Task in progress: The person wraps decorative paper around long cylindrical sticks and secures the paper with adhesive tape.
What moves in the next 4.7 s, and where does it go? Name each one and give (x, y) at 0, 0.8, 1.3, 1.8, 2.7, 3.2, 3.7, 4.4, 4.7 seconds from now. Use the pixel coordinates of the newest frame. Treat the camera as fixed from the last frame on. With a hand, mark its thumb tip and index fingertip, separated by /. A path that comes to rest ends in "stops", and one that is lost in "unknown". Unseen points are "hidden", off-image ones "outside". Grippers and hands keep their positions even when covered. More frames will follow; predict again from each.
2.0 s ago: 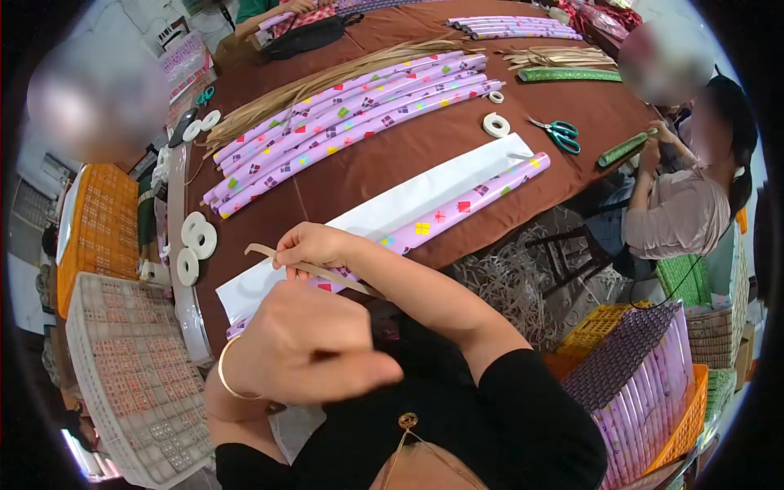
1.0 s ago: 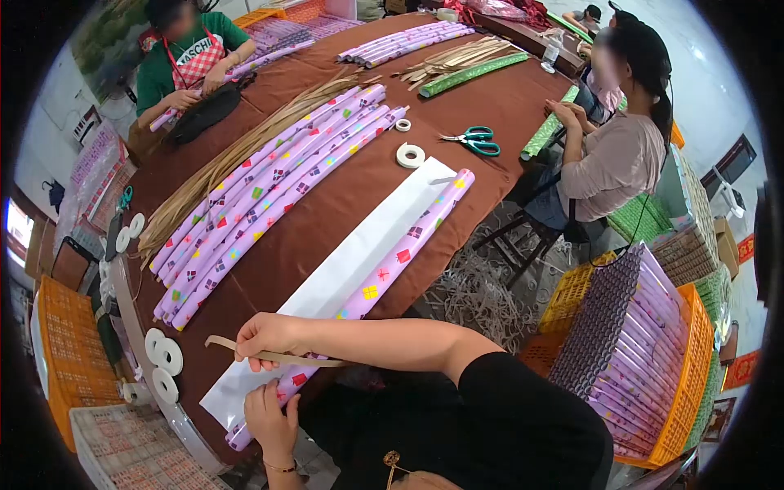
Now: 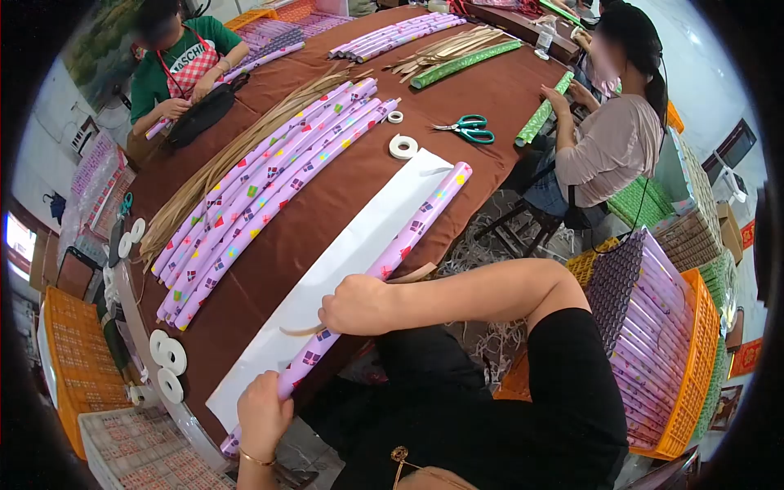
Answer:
purple gift-print wrapping paper roll: (352, 300) (350, 267) (352, 284) (363, 303) (374, 286) (382, 287) (386, 295) stops
long brown paper strip: (386, 285) (385, 303) (347, 296) (368, 284) (305, 331) (255, 370) (253, 368) (240, 372) (244, 372)
left hand: (287, 400)/(277, 385) (285, 393)/(275, 385) (279, 380)/(269, 378) (292, 390)/(277, 381) (281, 403)/(256, 389) (284, 405)/(258, 393) (236, 404)/(220, 396) (206, 402)/(197, 391) (208, 399)/(199, 387)
right hand: (347, 321)/(341, 311) (343, 303)/(345, 300) (349, 299)/(350, 296) (363, 298)/(357, 288) (282, 330)/(300, 317) (241, 379)/(255, 375) (246, 391)/(251, 387) (234, 381)/(234, 386) (238, 382)/(237, 387)

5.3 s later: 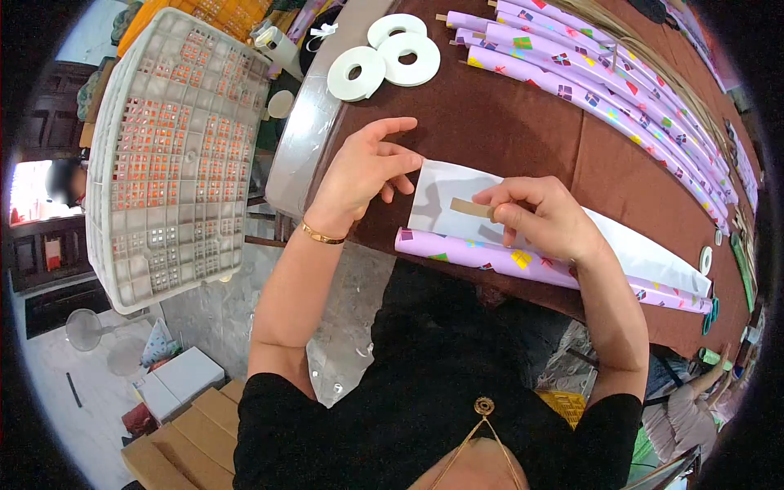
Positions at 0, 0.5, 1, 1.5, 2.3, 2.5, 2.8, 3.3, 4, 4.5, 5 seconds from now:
long brown paper strip: (521, 218) (523, 218) (524, 218) (521, 222) (529, 222) (529, 223) (527, 222) (520, 221) (524, 224) (510, 243) (509, 245)
left hand: (418, 162)/(411, 128) (425, 162)/(413, 122) (422, 147)/(401, 112) (419, 156)/(406, 111) (416, 151)/(417, 156) (416, 156)/(421, 161) (412, 159)/(420, 164) (417, 155)/(424, 161) (426, 162)/(427, 163) (424, 165)/(435, 169) (432, 169)/(435, 172)
right hand: (497, 212)/(480, 206) (497, 213)/(489, 213) (497, 213)/(493, 216) (504, 214)/(499, 214) (506, 219)/(504, 221) (506, 219)/(505, 221) (504, 220)/(501, 220) (497, 214)/(489, 213) (494, 218)/(491, 218) (486, 240)/(492, 239) (486, 241)/(492, 238)

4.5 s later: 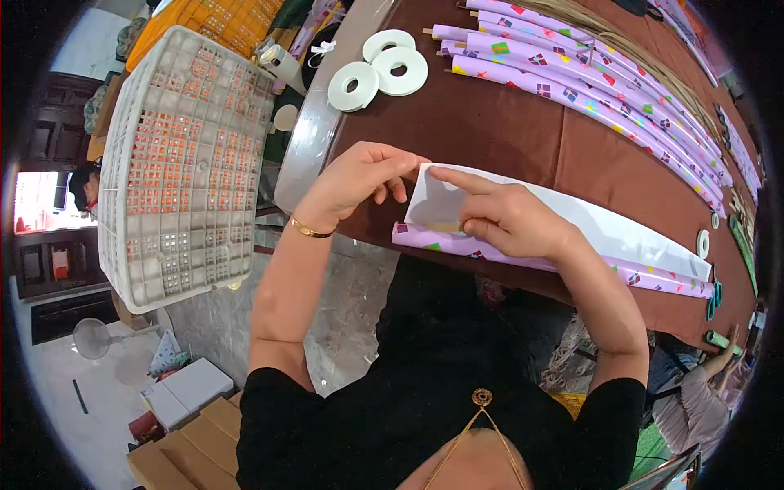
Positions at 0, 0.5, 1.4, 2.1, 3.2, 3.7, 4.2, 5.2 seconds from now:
long brown paper strip: (496, 229) (495, 230) (492, 230) (494, 217) (496, 192) (508, 189) stops
left hand: (414, 163)/(425, 167) (421, 166)/(425, 169) (424, 162)/(426, 168) (389, 147)/(391, 147) (413, 176)/(408, 175) (402, 165)/(395, 168) (406, 166)/(396, 169) (467, 217)/(455, 181)
right hand: (473, 227)/(479, 225) (474, 228)/(479, 225) (475, 228)/(477, 225) (476, 215)/(476, 212) (466, 182)/(468, 189) (480, 178)/(496, 187) stops

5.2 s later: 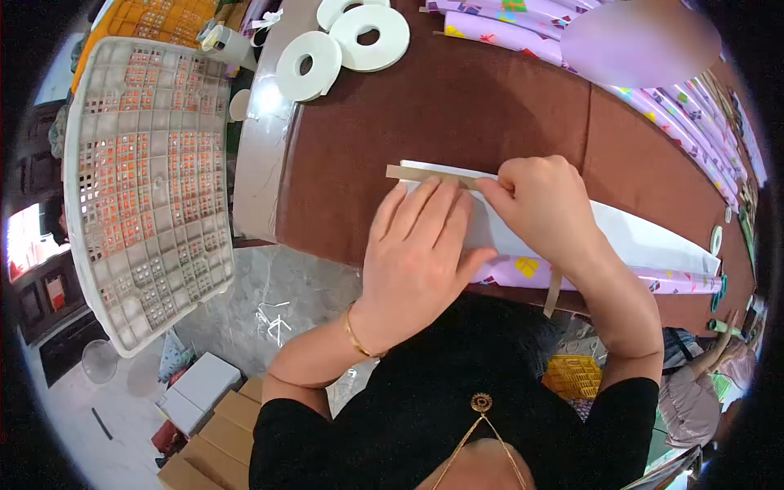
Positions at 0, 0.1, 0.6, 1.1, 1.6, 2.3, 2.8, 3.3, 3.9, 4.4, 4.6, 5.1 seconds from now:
purple gift-print wrapping paper roll: (557, 272) (557, 272) (557, 272) (557, 272) (557, 272) (557, 272) (557, 272) (557, 272) (557, 272) (568, 278) (572, 284) (592, 289)
long brown paper strip: (533, 198) (538, 199) (575, 206) (565, 213) (587, 215) (596, 215) (595, 215) (577, 205) (596, 215) (561, 210) (574, 222) (617, 242)
left hand: (475, 244)/(459, 197) (482, 249)/(464, 198) (476, 248)/(464, 202) (473, 258)/(466, 205) (491, 270)/(468, 207) (489, 265)/(470, 204) (487, 262)/(469, 203) (476, 260)/(471, 208) (477, 260)/(473, 210) (517, 280)/(538, 250) (599, 299)/(618, 263) (596, 302)/(611, 255)
right hand: (486, 182)/(509, 191) (488, 184)/(510, 190) (544, 201)/(548, 197) (550, 209)/(552, 215) (642, 232)/(637, 247) (658, 231)/(658, 238) (658, 231)/(664, 236) (491, 276)/(511, 207) (624, 272)/(645, 233) (581, 280)/(617, 245) (599, 274)/(622, 249) (677, 271)/(673, 270)

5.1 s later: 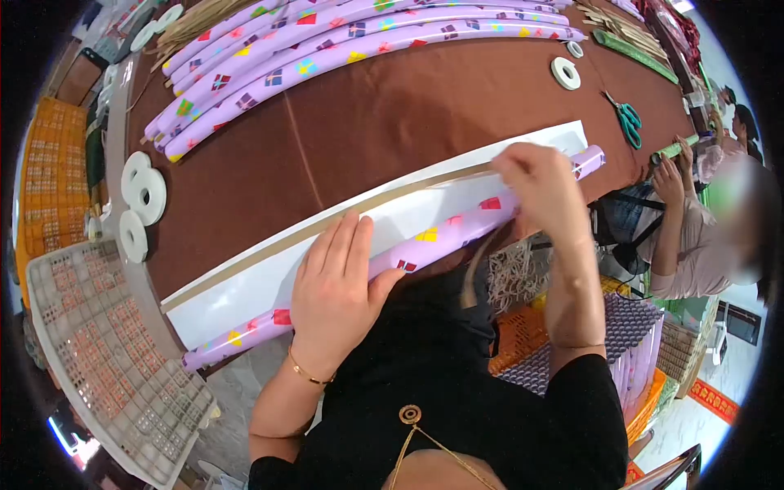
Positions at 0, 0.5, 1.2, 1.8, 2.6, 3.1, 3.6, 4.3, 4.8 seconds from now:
long brown paper strip: (371, 203) (385, 195) (385, 196) (394, 193) (388, 201) (384, 201) (390, 199) stops
left hand: (396, 270)/(365, 222) (399, 269)/(366, 219) (399, 270)/(365, 219) (399, 269)/(367, 220) (377, 281)/(350, 234) stops
right hand: (501, 161)/(504, 162) (545, 147)/(553, 150) (538, 143)/(547, 143) (571, 149)/(574, 141) (643, 155)/(651, 140) (568, 159)/(571, 145) (578, 154)/(580, 140) (585, 143)/(591, 142) (579, 139)/(587, 141)

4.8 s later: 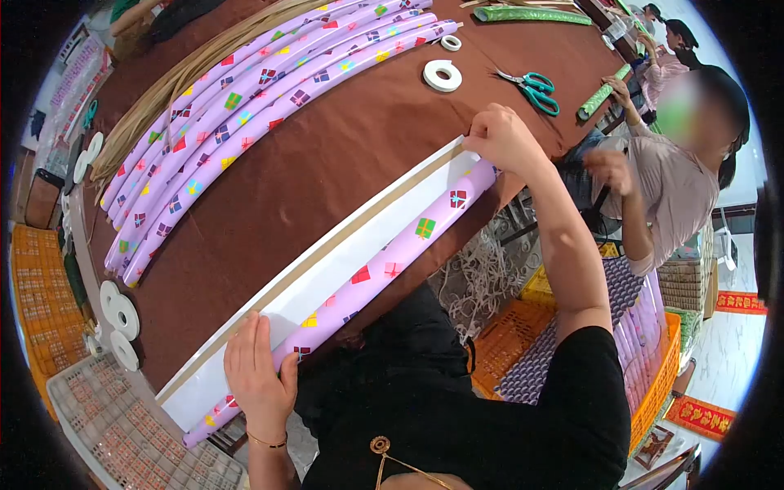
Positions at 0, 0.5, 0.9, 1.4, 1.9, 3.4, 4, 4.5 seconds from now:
purple gift-print wrapping paper roll: (321, 318) (321, 318) (321, 318) (321, 318) (321, 318) (336, 294) (332, 299) (325, 303)
long brown paper strip: (292, 276) (297, 273) (297, 273) (297, 273) (297, 273) (327, 235) (317, 237) (306, 244)
right hand: (472, 141)/(482, 138) (389, 195)/(411, 104) (389, 201)/(416, 112) (484, 134)/(512, 88) (469, 137)/(486, 127) (476, 138)/(479, 123) (473, 136)/(471, 133) (472, 135)/(470, 133)

